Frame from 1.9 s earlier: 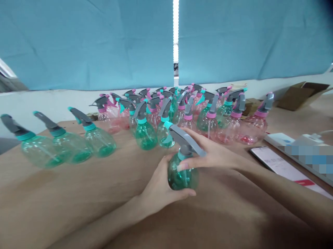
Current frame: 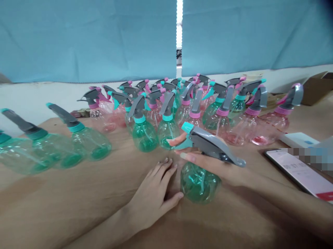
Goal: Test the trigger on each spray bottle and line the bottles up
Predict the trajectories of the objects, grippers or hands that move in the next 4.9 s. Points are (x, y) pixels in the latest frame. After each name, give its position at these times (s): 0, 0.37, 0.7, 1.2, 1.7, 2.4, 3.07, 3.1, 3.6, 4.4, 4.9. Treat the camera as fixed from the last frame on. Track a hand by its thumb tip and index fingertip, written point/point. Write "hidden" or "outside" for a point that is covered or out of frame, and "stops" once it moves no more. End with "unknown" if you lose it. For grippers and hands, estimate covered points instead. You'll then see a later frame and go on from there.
right hand: (183, 159)/(178, 146) (182, 161)/(176, 144) (181, 159)/(176, 146) (184, 157)/(176, 147) (185, 156)/(185, 157) (185, 157)/(180, 146) (184, 158)/(177, 146) (184, 158)/(178, 146) (184, 157)/(179, 148) (184, 148)/(188, 156) (185, 153)/(180, 146)

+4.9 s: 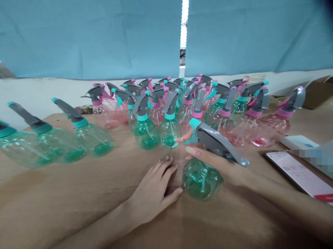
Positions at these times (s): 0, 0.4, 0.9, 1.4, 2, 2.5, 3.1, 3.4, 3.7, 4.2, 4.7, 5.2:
right hand: (187, 150)/(182, 143) (186, 150)/(184, 144) (188, 151)/(184, 144) (188, 150)/(184, 145) (190, 146)/(198, 157) (189, 152)/(185, 146) (188, 153)/(182, 145) (188, 153)/(183, 145) (188, 152)/(183, 144) (189, 148)/(193, 157) (188, 150)/(187, 150) (191, 156)/(192, 155)

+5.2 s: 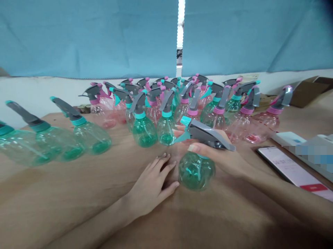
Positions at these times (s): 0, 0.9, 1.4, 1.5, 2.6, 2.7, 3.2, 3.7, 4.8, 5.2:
green spray bottle: (198, 163) (183, 160) (116, 152) (114, 147) (117, 131) stops
green spray bottle: (144, 127) (144, 127) (144, 127) (144, 127) (144, 127) (144, 127) (144, 127) (144, 132) (194, 178) (196, 176)
left hand: (177, 184)/(176, 163) (152, 196)/(156, 177) (92, 199)/(102, 184) (91, 197)/(100, 184) (109, 181)/(117, 172) (111, 178)/(118, 171) (130, 184)/(135, 176) (127, 177)/(132, 171) (205, 215)/(189, 160) (200, 211)/(187, 158)
right hand: (185, 150)/(187, 150) (180, 165)/(180, 145) (99, 155)/(115, 145) (97, 147)/(112, 138) (115, 135)/(120, 119) (123, 138)/(123, 123) (136, 130)/(147, 115) (134, 133)/(144, 126) (183, 175)/(177, 138) (183, 153)/(178, 141)

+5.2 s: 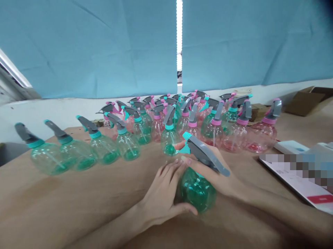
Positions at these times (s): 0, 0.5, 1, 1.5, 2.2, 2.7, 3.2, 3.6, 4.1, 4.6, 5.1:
green spray bottle: (198, 183) (196, 170) (192, 167) (191, 167) (192, 158) (191, 156) (196, 156) stops
left hand: (203, 219)/(190, 166) (189, 203)/(184, 168) (187, 198)/(184, 169) (187, 198)/(184, 170) (184, 193)/(184, 173) stops
right hand: (184, 160)/(179, 150) (188, 154)/(191, 163) (188, 159)/(185, 155) (189, 161)/(183, 154) (191, 148)/(188, 144) (191, 148)/(189, 145) (193, 145)/(202, 153) (192, 151)/(188, 145) (190, 153)/(183, 143) (191, 153)/(187, 145) (192, 150)/(189, 146)

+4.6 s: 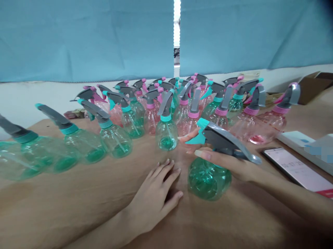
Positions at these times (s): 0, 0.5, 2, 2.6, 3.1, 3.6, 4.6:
right hand: (195, 155)/(188, 143) (198, 152)/(192, 145) (194, 155)/(185, 136) (196, 155)/(183, 134) (197, 150)/(183, 137) unknown

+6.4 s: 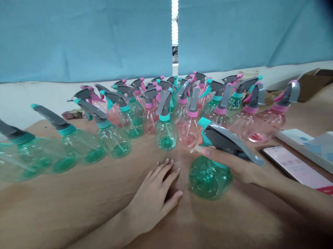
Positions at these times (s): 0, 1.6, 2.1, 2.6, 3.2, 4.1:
green spray bottle: hidden (212, 168) (195, 165) (135, 153) (135, 138) (132, 136)
left hand: (179, 192)/(180, 170) (180, 193)/(179, 170) (167, 199)/(168, 179) (129, 193)/(134, 180) stops

